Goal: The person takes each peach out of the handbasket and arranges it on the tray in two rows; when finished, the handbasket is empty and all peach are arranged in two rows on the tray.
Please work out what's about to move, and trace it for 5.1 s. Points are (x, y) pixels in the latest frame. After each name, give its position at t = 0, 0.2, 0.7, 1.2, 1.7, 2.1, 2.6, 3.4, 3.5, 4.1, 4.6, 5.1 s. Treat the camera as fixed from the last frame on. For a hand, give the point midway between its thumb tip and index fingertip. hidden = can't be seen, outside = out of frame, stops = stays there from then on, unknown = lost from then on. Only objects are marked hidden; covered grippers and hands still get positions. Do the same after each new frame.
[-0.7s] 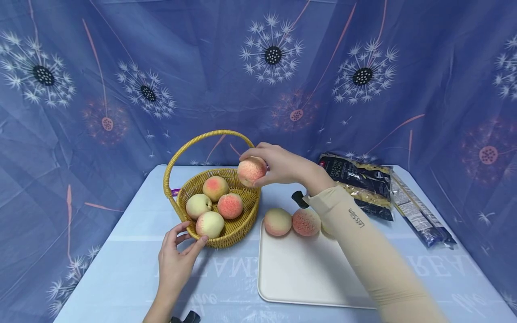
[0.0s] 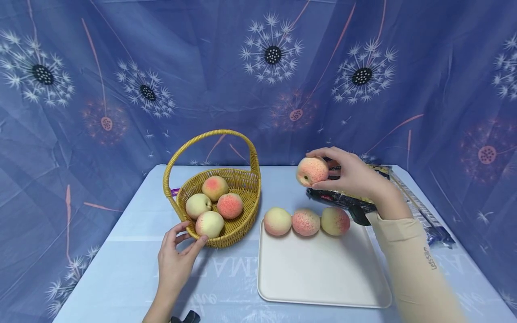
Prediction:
pink speckled peach: (313, 172) (329, 180) (364, 198) (371, 215) (365, 218) (358, 222) stops
right hand: (311, 173) (329, 180) (366, 198) (373, 213) (368, 219) (362, 221) (360, 221) (363, 219) (364, 219) (365, 210) (342, 190) (301, 185)

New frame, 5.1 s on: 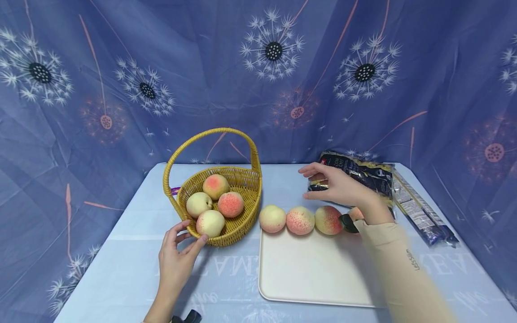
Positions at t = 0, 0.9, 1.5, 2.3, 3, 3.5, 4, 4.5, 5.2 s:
red speckled peach: (231, 204) (231, 204) (231, 204) (230, 205) (230, 206) (230, 205) (232, 203) (237, 196) (255, 193)
right hand: (302, 184) (247, 194) (232, 200) (224, 203) (223, 205) (223, 206) (225, 204) (232, 197) (251, 194)

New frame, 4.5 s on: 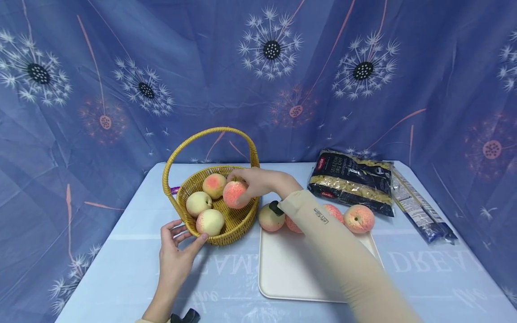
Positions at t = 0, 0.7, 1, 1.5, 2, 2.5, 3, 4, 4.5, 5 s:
red speckled peach: (236, 195) (254, 192) (265, 198) (277, 221) (278, 245) (275, 255) (272, 256) (272, 254) (272, 245) (272, 245)
right hand: (231, 196) (250, 193) (261, 199) (273, 222) (275, 248) (271, 257) (267, 258) (270, 254) (282, 249) (328, 248)

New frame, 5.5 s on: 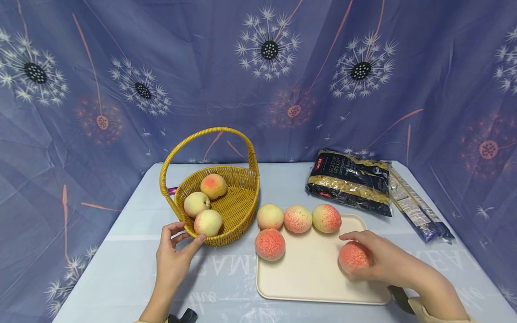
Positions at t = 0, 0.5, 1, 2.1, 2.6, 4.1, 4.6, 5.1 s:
pink speckled peach: (355, 258) (356, 253) (362, 226) (355, 220) stops
right hand: (346, 261) (350, 256) (357, 227) (351, 212) (313, 190) (198, 223) stops

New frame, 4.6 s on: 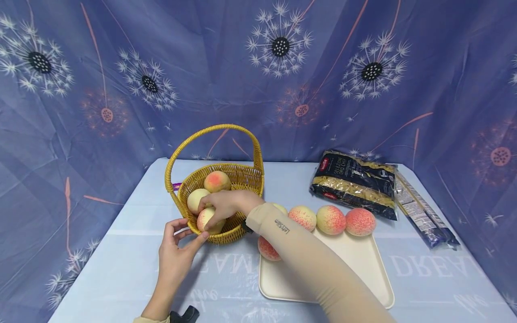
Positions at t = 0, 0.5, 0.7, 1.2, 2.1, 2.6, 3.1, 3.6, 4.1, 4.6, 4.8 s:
pale yellow peach with red blush: (211, 221) (211, 221) (211, 221) (213, 220) (252, 204) (289, 220) (307, 238) (310, 253) stops
right hand: (201, 223) (201, 223) (202, 224) (204, 224) (245, 206) (285, 221) (304, 240) (308, 258) (306, 260) (303, 257) (302, 257)

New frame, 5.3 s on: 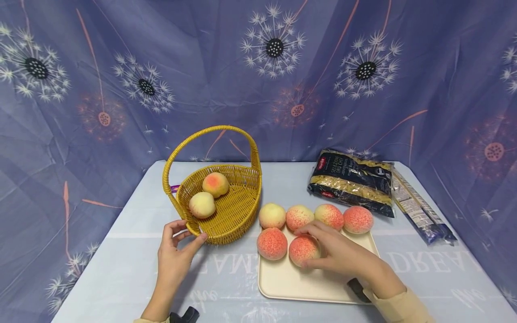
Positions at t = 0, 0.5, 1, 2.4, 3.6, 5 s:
red speckled peach: (272, 244) (272, 244) (272, 244) (272, 253) stops
right hand: (298, 253) (290, 241) (270, 244) (266, 246) (190, 202) (197, 213)

